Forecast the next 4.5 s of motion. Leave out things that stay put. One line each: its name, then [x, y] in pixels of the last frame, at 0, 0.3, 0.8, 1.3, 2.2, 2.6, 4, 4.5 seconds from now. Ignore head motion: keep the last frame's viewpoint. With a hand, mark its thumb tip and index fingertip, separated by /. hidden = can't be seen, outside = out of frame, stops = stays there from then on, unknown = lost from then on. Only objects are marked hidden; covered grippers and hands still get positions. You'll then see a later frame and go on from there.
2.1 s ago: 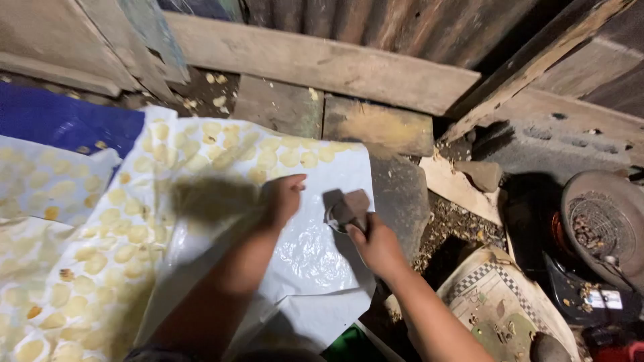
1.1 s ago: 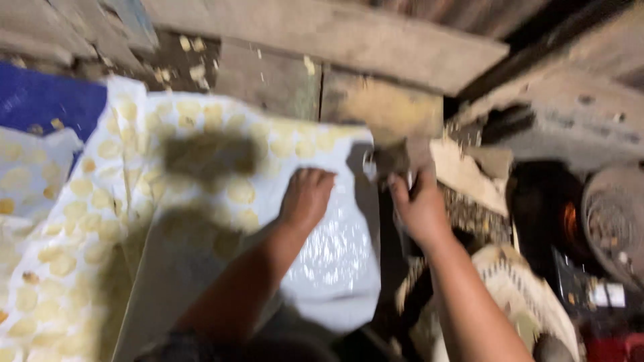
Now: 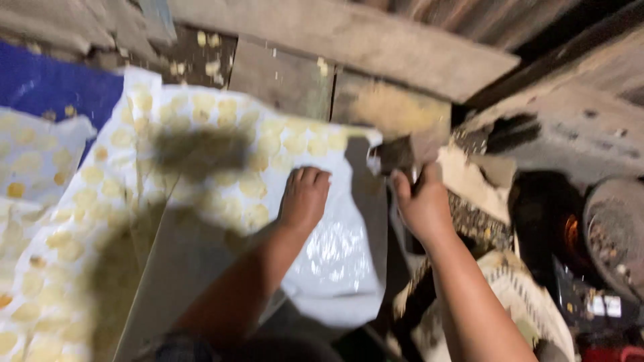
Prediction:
wooden-handled mallet: [408, 156] [385, 155] [428, 114] [375, 144] [353, 152] [406, 110] [329, 152] [325, 146]
left hand: [329, 184]/[329, 176] [324, 177]/[326, 169] [342, 163]/[340, 154] [321, 164]/[327, 156] [315, 170]/[313, 167] [312, 166]/[308, 165] [299, 184]/[274, 155] [302, 194]/[276, 163]
right hand: [394, 175]/[418, 169] [374, 177]/[394, 174] [405, 137]/[421, 136] [367, 160]/[382, 169] [352, 171]/[369, 167] [381, 140]/[383, 134] [329, 171]/[348, 164] [325, 173]/[341, 165]

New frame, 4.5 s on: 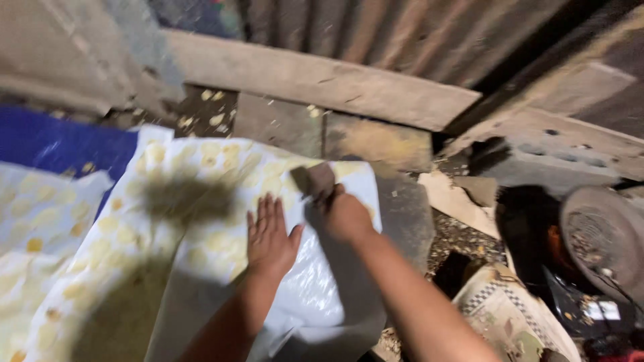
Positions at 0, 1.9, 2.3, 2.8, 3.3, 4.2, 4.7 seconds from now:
wooden-handled mallet: [321, 183] [353, 232] stops
wire strainer with long handle: hidden outside outside outside outside [639, 263] [639, 263]
left hand: [303, 228]/[278, 201] [367, 343]/[374, 334] outside outside outside/[642, 361] [625, 347]/outside outside
right hand: [322, 207]/[336, 199] outside outside outside outside outside outside

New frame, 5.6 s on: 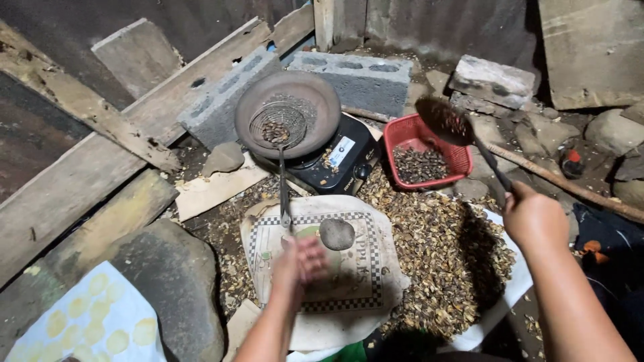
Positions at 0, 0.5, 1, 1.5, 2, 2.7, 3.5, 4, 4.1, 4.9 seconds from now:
round slotted spatula: [446, 122] [442, 107] [452, 102] [371, 75] [286, 92] [366, 65] outside outside outside outside
wire strainer with long handle: [278, 125] [278, 125] [278, 125] [273, 117] [257, 108] [280, 118] stops
left hand: [288, 236]/[318, 237] [271, 211]/[294, 213] [260, 212]/[292, 213] [273, 197]/[288, 196] [251, 200]/[267, 197] [269, 193]/[283, 199] [241, 201]/[256, 205] [248, 198]/[264, 206] [251, 197]/[269, 207] [255, 198]/[266, 201]
right hand: [512, 196]/[514, 186] [484, 198]/[489, 177] [489, 201]/[497, 184] [419, 174]/[419, 148] [343, 160]/[333, 137] [396, 178]/[400, 150] outside outside outside outside

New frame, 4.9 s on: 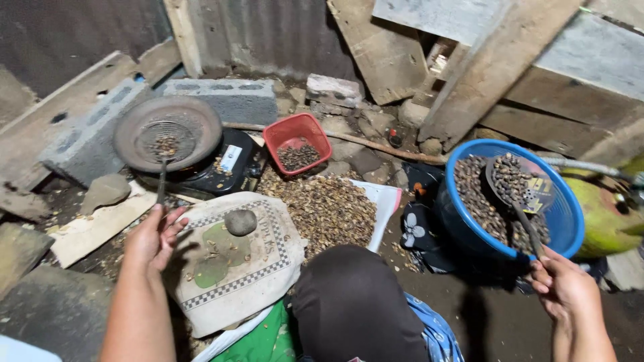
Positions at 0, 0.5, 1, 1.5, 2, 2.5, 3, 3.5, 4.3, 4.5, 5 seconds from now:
round slotted spatula: [517, 185] [364, 115] [224, 104] [190, 100] [185, 106] [174, 121] [227, 96] [348, 125] [359, 160] stops
wire strainer with long handle: [165, 143] [154, 144] [131, 117] [129, 106] [133, 114] [137, 116] [150, 117] [148, 133] [146, 138] [140, 135] [147, 136]
left hand: [155, 208]/[166, 210] [146, 201]/[160, 205] [125, 190]/[144, 191] [109, 192]/[130, 187] [109, 198]/[131, 193] [132, 202]/[150, 199] [150, 204]/[169, 199] [193, 211]/[203, 206] [185, 253]/[183, 251] [204, 249]/[199, 245] [228, 252]/[228, 258]
right hand: [548, 260]/[543, 248] [425, 184]/[410, 171] [271, 143]/[267, 135] [246, 143]/[237, 129] [238, 145]/[230, 131] [235, 155]/[232, 149] [269, 141]/[269, 133] [325, 173]/[335, 162] [233, 174]/[234, 172] [216, 234]/[210, 232] [233, 160]/[234, 155]

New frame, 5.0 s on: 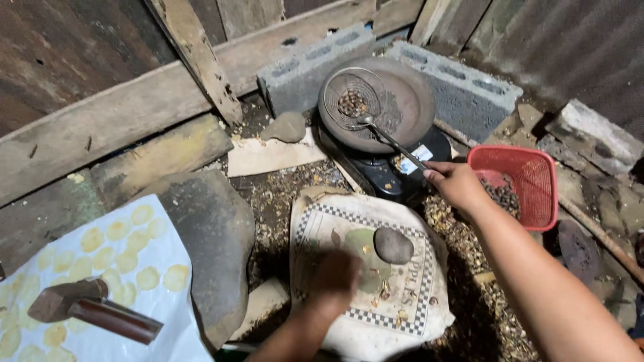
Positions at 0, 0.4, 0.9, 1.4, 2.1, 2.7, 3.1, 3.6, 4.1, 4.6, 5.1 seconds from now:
wire strainer with long handle: [354, 99] [357, 108] [362, 111] stops
round grey stone: [392, 245] [392, 245] [392, 245] [392, 245] [384, 245] [381, 247] [363, 240] [366, 249] [356, 237] [350, 230] [346, 244]
left hand: [358, 270]/[354, 275] [339, 240]/[342, 242] [313, 216]/[316, 206] [303, 211]/[306, 198] [357, 251]/[360, 244] [359, 258]/[354, 250] [340, 260]/[338, 252] [349, 258]/[342, 250] [330, 253]/[332, 247] stops
right hand: [428, 174]/[429, 166] [450, 171]/[447, 165] [344, 109]/[361, 101] [368, 92]/[361, 96] [384, 258]/[385, 225] [381, 260]/[381, 234] [362, 253]/[362, 229] [360, 259]/[365, 236] [353, 246]/[356, 226] [353, 246]/[352, 225] [349, 257]/[347, 233]

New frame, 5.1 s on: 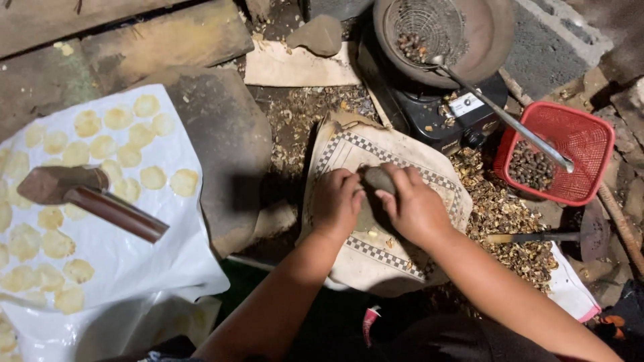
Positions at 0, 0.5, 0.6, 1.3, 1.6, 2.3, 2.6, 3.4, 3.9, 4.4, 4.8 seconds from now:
round grey stone: [378, 180] [380, 172] [376, 178] [376, 168] [377, 185] [369, 168] [376, 174] [366, 168] [394, 162] [422, 178] [422, 178]
left hand: [359, 189]/[359, 178] [352, 182]/[353, 176] [353, 184]/[352, 178] [347, 184]/[354, 175] [353, 184]/[354, 162] [352, 190]/[342, 163] [358, 194]/[347, 176] [361, 194]/[341, 163] [351, 192]/[349, 180] [357, 184]/[357, 183] [347, 188]/[345, 181]
right hand: [382, 194]/[384, 168] [382, 187]/[387, 165] [380, 193]/[383, 167] [377, 183]/[383, 162] [380, 197]/[381, 171] [372, 181]/[381, 160] [373, 186]/[383, 163] [371, 183]/[370, 157] [396, 181]/[397, 151] [383, 206]/[388, 201] [402, 204]/[407, 198]

